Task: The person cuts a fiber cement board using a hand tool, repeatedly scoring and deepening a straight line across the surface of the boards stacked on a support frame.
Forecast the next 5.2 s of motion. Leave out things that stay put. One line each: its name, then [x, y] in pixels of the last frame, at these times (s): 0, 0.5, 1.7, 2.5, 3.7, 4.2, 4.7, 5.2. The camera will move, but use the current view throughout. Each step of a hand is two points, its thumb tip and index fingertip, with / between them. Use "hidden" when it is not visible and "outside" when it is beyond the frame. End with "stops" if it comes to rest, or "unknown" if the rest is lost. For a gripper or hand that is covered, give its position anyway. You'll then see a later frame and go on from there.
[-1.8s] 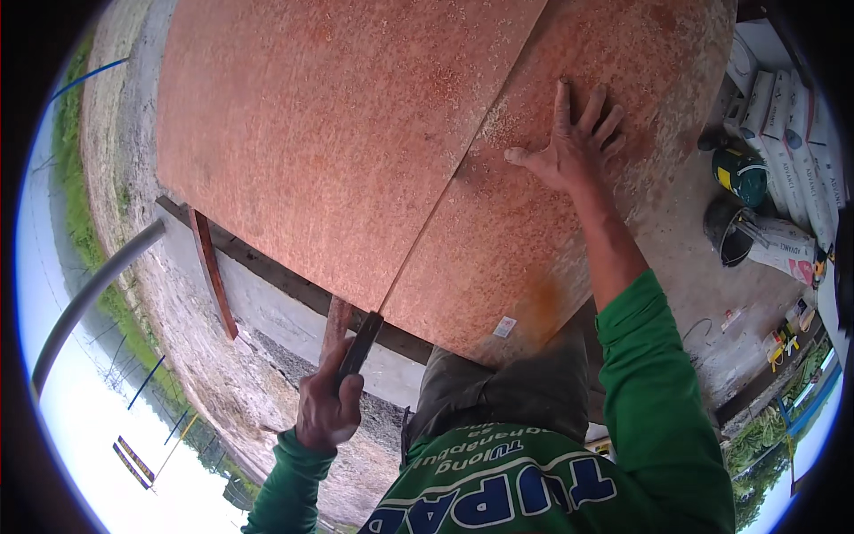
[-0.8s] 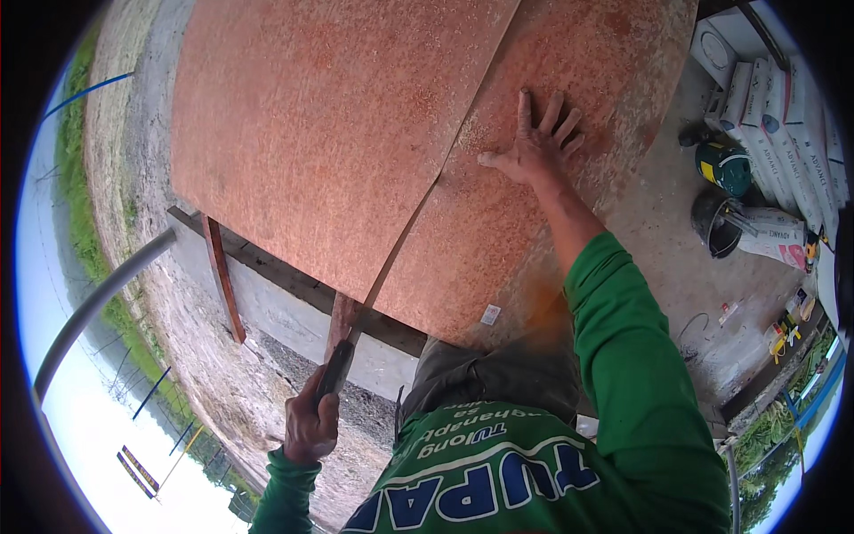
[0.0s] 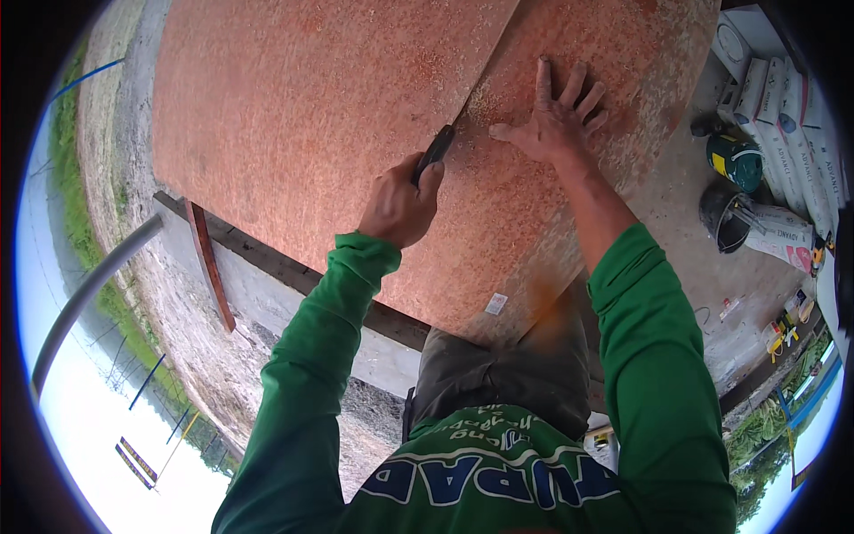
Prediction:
hand saw with black handle: [442, 139] [425, 168] [446, 147] [375, 320] [423, 199] [480, 142] [467, 138] [466, 142]
left hand: [427, 177]/[421, 178] [410, 220]/[407, 210] [428, 194]/[423, 184] [364, 345]/[362, 320] [420, 233]/[414, 219] [480, 177]/[458, 157] [471, 173]/[452, 146] [464, 187]/[446, 162]

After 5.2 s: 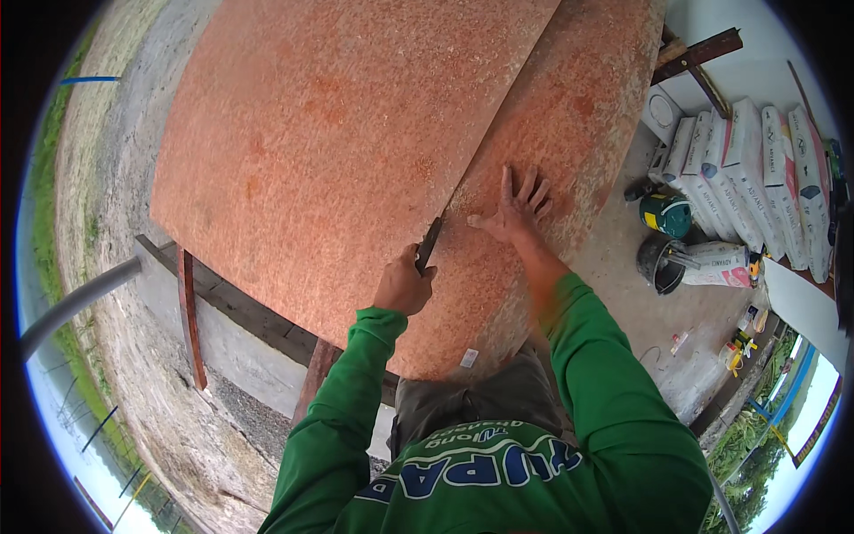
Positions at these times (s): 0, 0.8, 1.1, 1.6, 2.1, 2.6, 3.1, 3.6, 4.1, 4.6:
hand saw with black handle: [434, 230] [388, 327] [388, 357] [420, 302] [431, 272] [428, 265] [408, 320] [409, 321] [404, 341] [405, 348]
left hand: [433, 266]/[417, 246] [391, 343]/[383, 313] [401, 363]/[390, 336] [412, 331]/[405, 311] [418, 299]/[414, 276] [415, 302]/[413, 281] [403, 345]/[400, 320] [386, 397]/[383, 373] [382, 417]/[376, 395] [387, 426]/[378, 403]
right hand: [472, 219]/[508, 161] [380, 316]/[380, 310] [388, 334]/[389, 328] [403, 308]/[400, 298] [408, 279]/[407, 271] [410, 285]/[407, 275] [398, 325]/[396, 315] [385, 376]/[380, 367] [376, 394]/[373, 386] [379, 399]/[376, 391]

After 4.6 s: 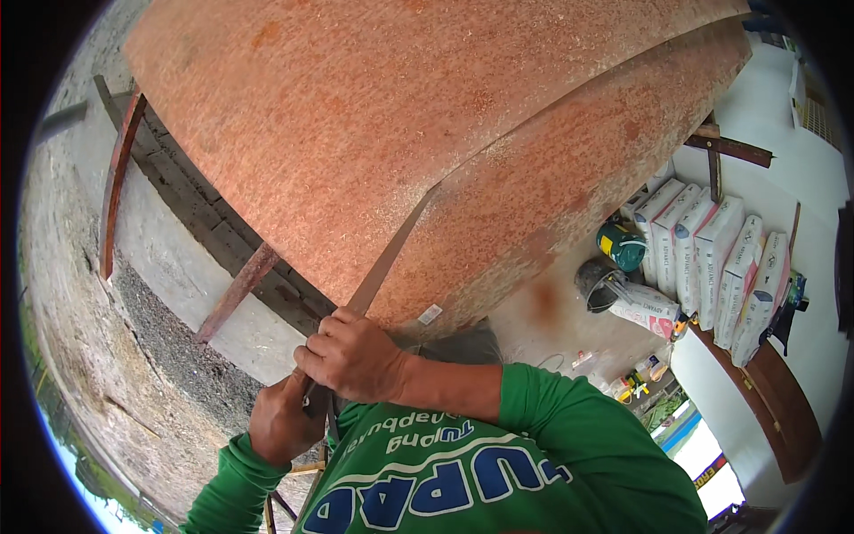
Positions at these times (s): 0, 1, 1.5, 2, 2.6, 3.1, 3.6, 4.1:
hand saw with black handle: [370, 287] [376, 267] [395, 247] [366, 294] [375, 268] [398, 232] [373, 267] [393, 228]
left hand: [328, 380]/[321, 349] [330, 358]/[332, 326] [348, 337]/[347, 305] [351, 311]/[353, 279] [327, 360]/[325, 333] [347, 317]/[348, 290] [362, 288]/[361, 270] [371, 266]/[374, 242]
right hand: [324, 345]/[322, 334] [333, 322]/[333, 314] [350, 307]/[344, 295] [356, 287]/[353, 271] [329, 330]/[328, 319] [352, 297]/[349, 280] [363, 270]/[364, 256] [376, 248]/[376, 232]

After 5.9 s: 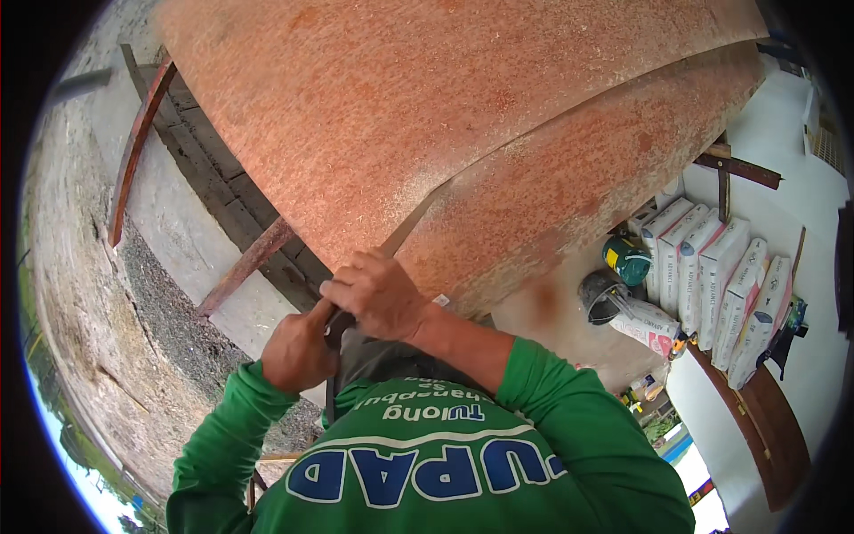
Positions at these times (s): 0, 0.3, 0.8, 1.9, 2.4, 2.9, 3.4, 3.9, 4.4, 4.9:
hand saw with black handle: [392, 244] [412, 213] [396, 224] [374, 245] [355, 265] [384, 240] [368, 266] [361, 273] [371, 262] [382, 246]
left hand: [337, 323]/[342, 303] [385, 234]/[386, 211] [370, 255]/[372, 228] [360, 270]/[358, 251] [346, 288]/[348, 266] [325, 324]/[327, 297] [305, 360]/[306, 339] [295, 378]/[294, 355] [315, 352]/[316, 324] [321, 334]/[324, 302]
right hand: [345, 303]/[344, 289] [385, 225]/[383, 202] [375, 233]/[375, 215] [363, 248]/[366, 234] [348, 260]/[351, 251] [328, 294]/[328, 288] [305, 330]/[311, 326] [299, 342]/[303, 337] [319, 322]/[318, 311] [326, 312]/[334, 300]

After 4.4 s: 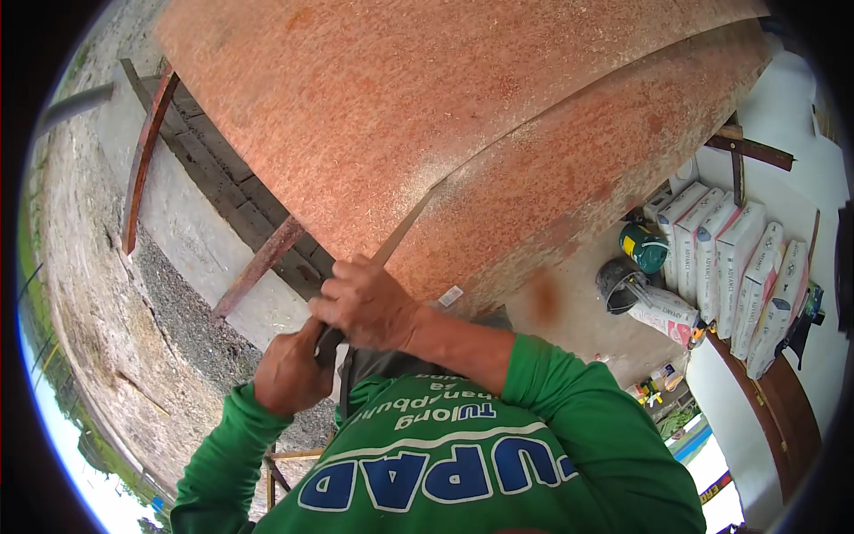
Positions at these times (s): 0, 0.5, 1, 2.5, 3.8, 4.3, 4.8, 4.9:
hand saw with black handle: [386, 252] [396, 238] [362, 284] [399, 223] [415, 197] [424, 195] stops
left hand: [332, 342]/[332, 315] [338, 324]/[340, 293] [354, 295]/[356, 269] [376, 251]/[378, 225] [396, 302]/[374, 290] outside outside outside
right hand: [336, 313]/[335, 302] [343, 303]/[350, 291] [360, 273]/[362, 259] [384, 236]/[387, 217] [522, 314]/[537, 303] [505, 346]/[512, 337] [465, 339]/[474, 334] [460, 331]/[469, 328]

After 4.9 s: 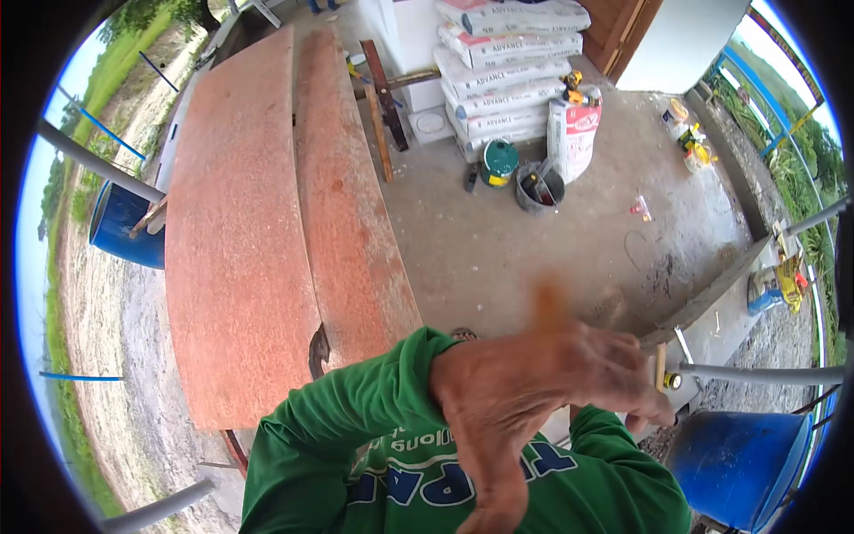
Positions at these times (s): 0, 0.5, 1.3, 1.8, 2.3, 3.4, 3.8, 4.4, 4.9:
left hand: outside/[671, 428] outside/[344, 527] [371, 400]/[373, 403] [290, 506]/[354, 441] [276, 485]/[318, 437] [386, 413]/[386, 416] [393, 415]/[385, 415] [355, 380]/[340, 379] [354, 370]/[331, 373]
right hand: [528, 364]/[536, 354] [507, 333]/[514, 320] [498, 324]/[504, 311] [518, 331]/[525, 320] [513, 336]/[520, 326] [491, 341]/[499, 333] [548, 372]/[548, 367] [490, 340]/[496, 333] [487, 337]/[492, 329]

